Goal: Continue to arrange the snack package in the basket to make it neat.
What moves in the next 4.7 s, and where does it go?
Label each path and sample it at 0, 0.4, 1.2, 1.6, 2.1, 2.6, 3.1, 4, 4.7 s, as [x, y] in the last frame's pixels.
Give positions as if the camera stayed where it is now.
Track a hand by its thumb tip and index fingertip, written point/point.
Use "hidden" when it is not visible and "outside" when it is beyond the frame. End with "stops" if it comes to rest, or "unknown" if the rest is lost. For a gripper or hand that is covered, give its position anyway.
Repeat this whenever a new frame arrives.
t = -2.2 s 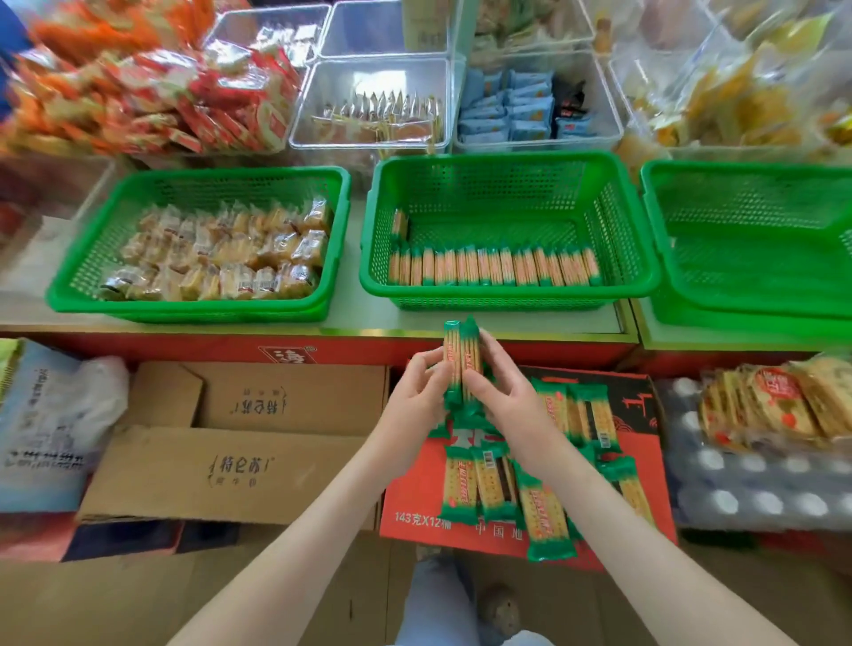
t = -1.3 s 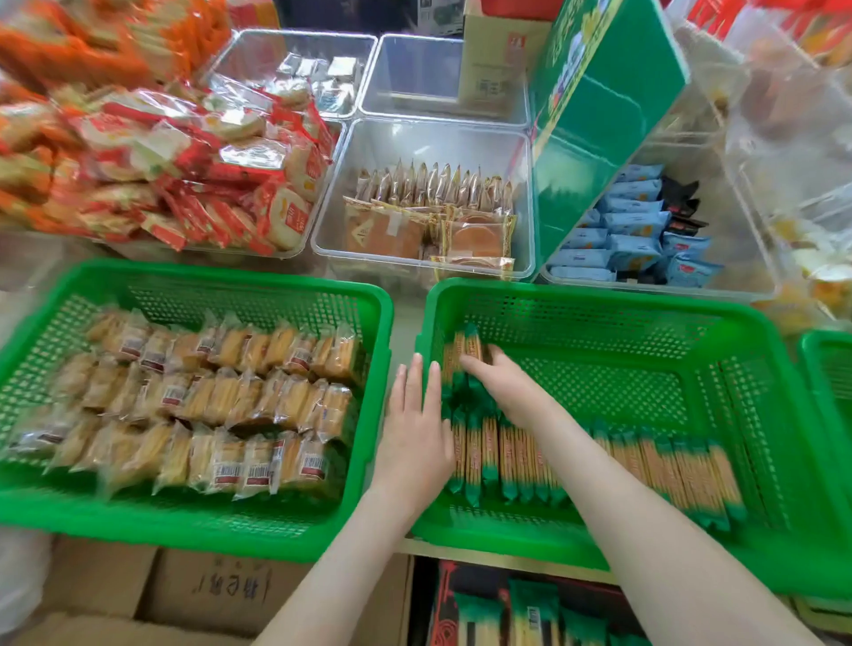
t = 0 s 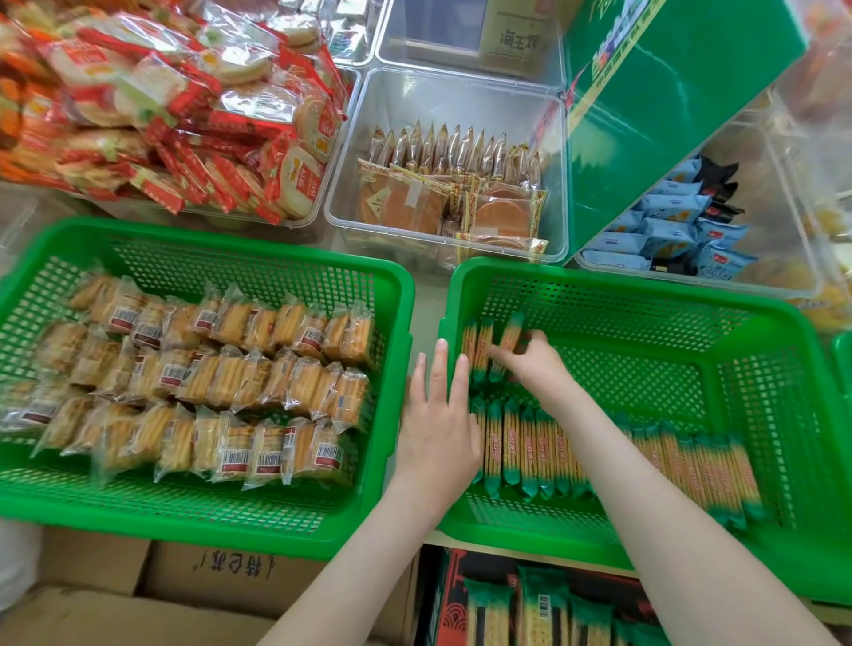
pair of green cracker packs: hidden hidden outside outside outside outside [574, 348] [528, 364] [528, 364]
left hand: [469, 426]/[456, 364] [466, 418]/[455, 361] outside outside outside [598, 639]/[642, 595] [485, 422]/[464, 359] outside outside
right hand: [484, 344]/[513, 336] [480, 365]/[511, 324] outside outside outside outside/[632, 612] [562, 373]/[583, 354] outside outside

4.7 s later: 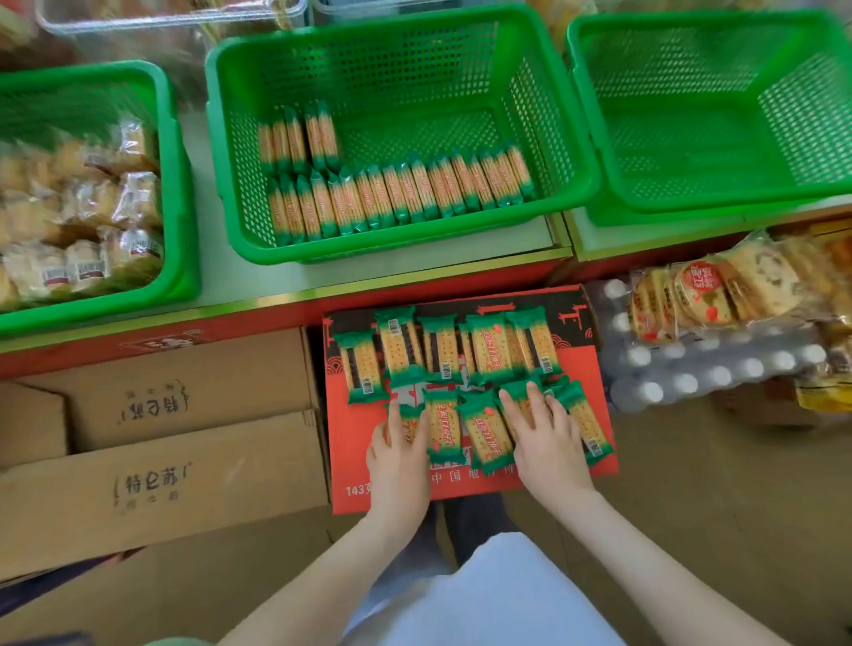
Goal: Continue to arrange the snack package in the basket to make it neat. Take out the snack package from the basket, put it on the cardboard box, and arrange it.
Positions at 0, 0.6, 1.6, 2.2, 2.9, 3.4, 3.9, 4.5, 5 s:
pair of green cracker packs: hidden hidden [382, 182] [349, 115] [349, 122] [355, 132] stops
left hand: [419, 471]/[422, 417] [399, 444]/[395, 392] [352, 177]/[360, 154] [287, 173]/[249, 113] [280, 170]/[245, 120] [302, 221]/[282, 196] [398, 382]/[409, 326] [420, 378]/[426, 330] [548, 398]/[535, 329]
right hand: [528, 464]/[512, 400] [519, 425]/[502, 378] [356, 187]/[391, 146] [341, 132]/[360, 94] [346, 132]/[358, 87] [333, 170]/[345, 138] [504, 316]/[494, 274] [565, 433]/[568, 384] [569, 370]/[582, 317]

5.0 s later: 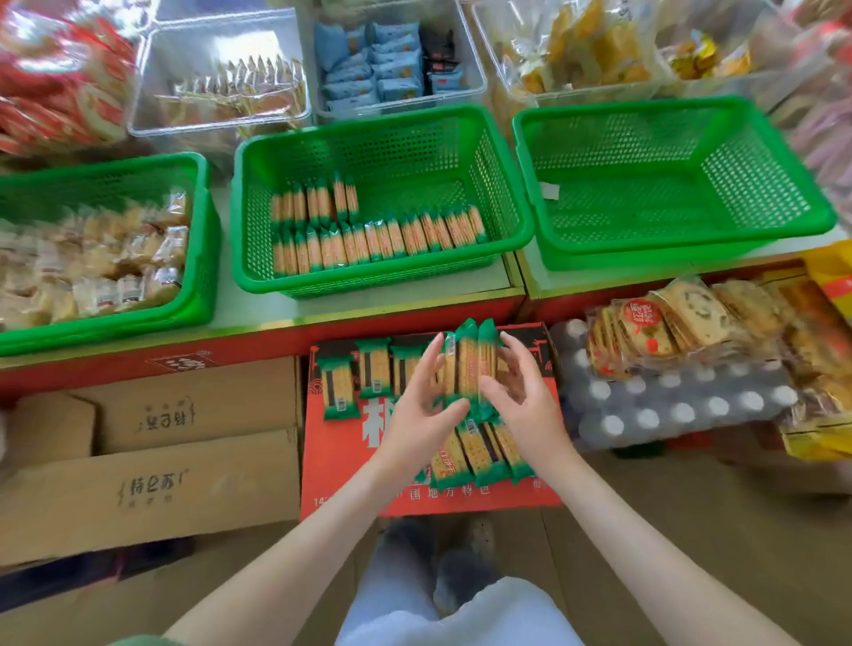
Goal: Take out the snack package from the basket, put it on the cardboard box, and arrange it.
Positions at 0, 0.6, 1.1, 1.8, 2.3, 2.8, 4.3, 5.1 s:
pair of green cracker packs: [470, 366] [363, 205] [373, 192] stops
left hand: [464, 398]/[449, 337] [341, 239]/[329, 188] [334, 221]/[329, 198] [303, 232]/[309, 217] [406, 453]/[407, 410] [399, 466]/[397, 427] [359, 211]/[346, 185] [357, 301]/[365, 275]
right hand: [483, 375]/[497, 332] [354, 214]/[370, 200] [367, 198]/[384, 187] [335, 222]/[346, 199] [511, 436]/[506, 396] [516, 463]/[513, 417] [385, 196]/[399, 157] [402, 253]/[403, 221]

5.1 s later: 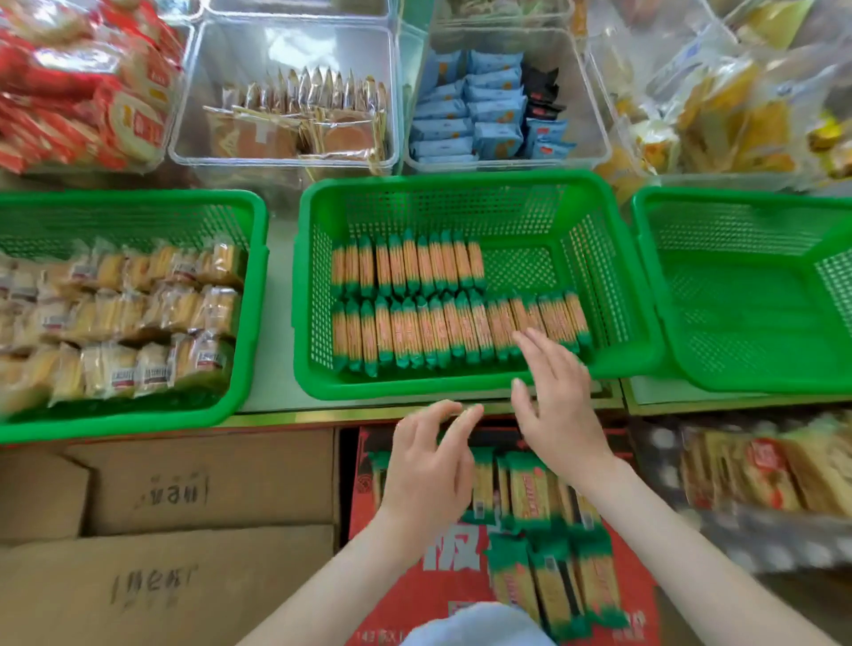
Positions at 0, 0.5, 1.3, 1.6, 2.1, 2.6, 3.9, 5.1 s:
pair of green cracker packs: hidden hidden [633, 569] [560, 405] [501, 242] [479, 251] [491, 258] [491, 258]
pair of green cracker packs: hidden hidden [535, 585] [535, 585] hidden hidden [532, 571] [558, 291]
left hand: [458, 436]/[470, 404] [542, 595]/[518, 538] [647, 593]/[625, 530] [559, 408]/[563, 367] [479, 285]/[464, 243] [476, 285]/[464, 246] [525, 638]/[519, 576] [543, 339]/[563, 295]
right hand: [516, 377]/[517, 331] [600, 612]/[605, 557] [648, 611]/[644, 533] [551, 437]/[571, 370] [499, 256]/[525, 214] [469, 266]/[489, 232] [554, 624]/[553, 559] [543, 314]/[549, 287]

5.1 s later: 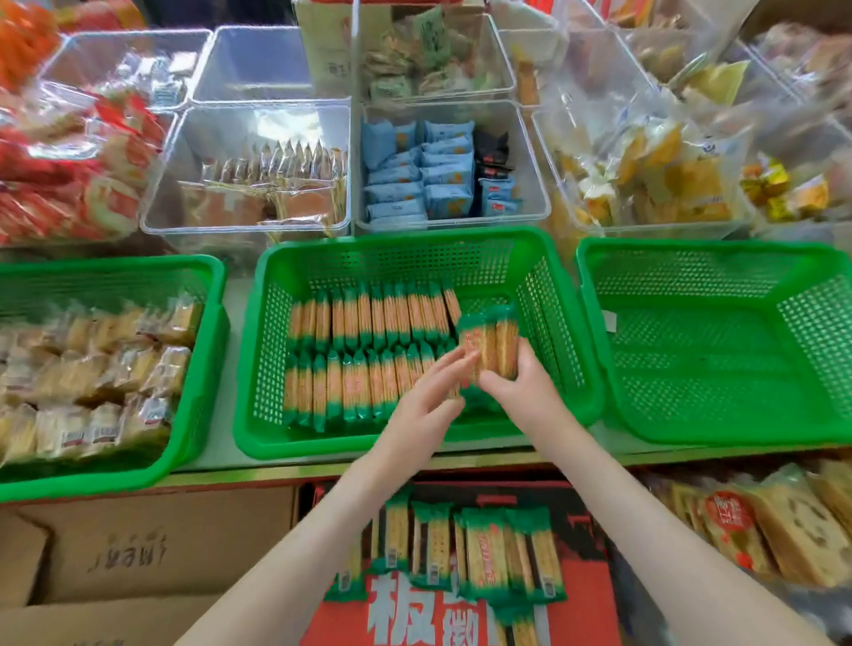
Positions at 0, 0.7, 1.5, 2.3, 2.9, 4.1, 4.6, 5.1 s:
pair of green cracker packs: [489, 346] [469, 307] stops
pair of green cracker packs: [486, 554] [486, 554] [486, 554] [529, 548] [522, 376] [492, 303] stops
left hand: [470, 396]/[488, 352] [451, 337]/[440, 296] [417, 582]/[418, 522] [512, 569]/[510, 505] [498, 397]/[506, 342] [452, 344]/[437, 315] [410, 635]/[417, 560] [406, 547]/[410, 498]
right hand: [475, 370]/[484, 342] [458, 314]/[481, 287] [501, 596]/[513, 525] [544, 577]/[563, 519] [522, 397]/[529, 364] [491, 369]/[500, 323] outside/[502, 575] outside/[509, 624]

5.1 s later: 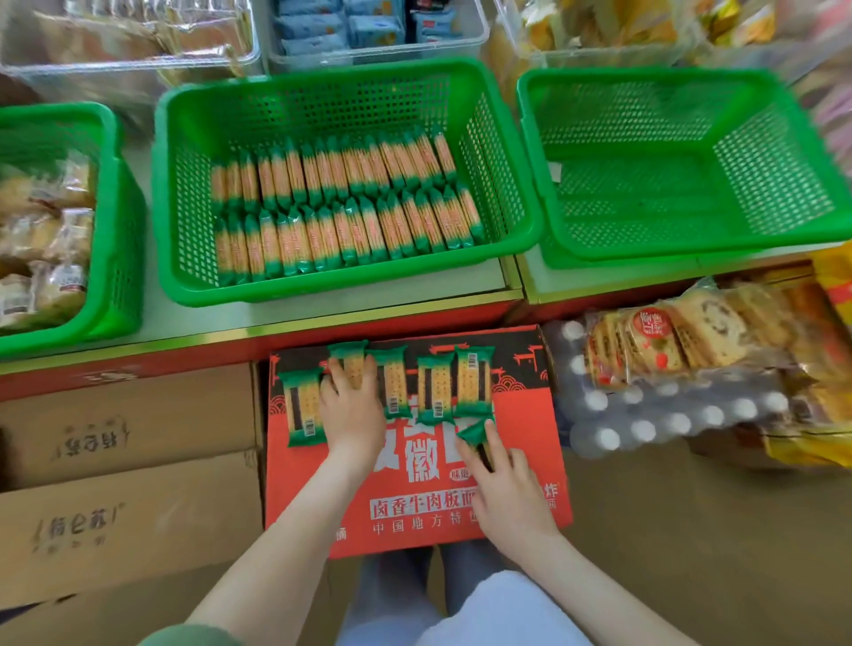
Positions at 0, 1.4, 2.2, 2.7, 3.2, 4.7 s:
green cracker pack: [479, 446] [482, 115] [462, 124] [506, 129] [485, 138] [451, 143]
left hand: [365, 393]/[364, 352] [417, 176]/[406, 132] [408, 138]/[393, 122] [445, 173]/[474, 127] [435, 184]/[456, 166] [401, 132]/[371, 124]
right hand: [477, 502]/[462, 440] [476, 129]/[503, 93] [400, 171]/[412, 151] [514, 143]/[522, 113] [489, 157]/[499, 130] [446, 158]/[445, 126]

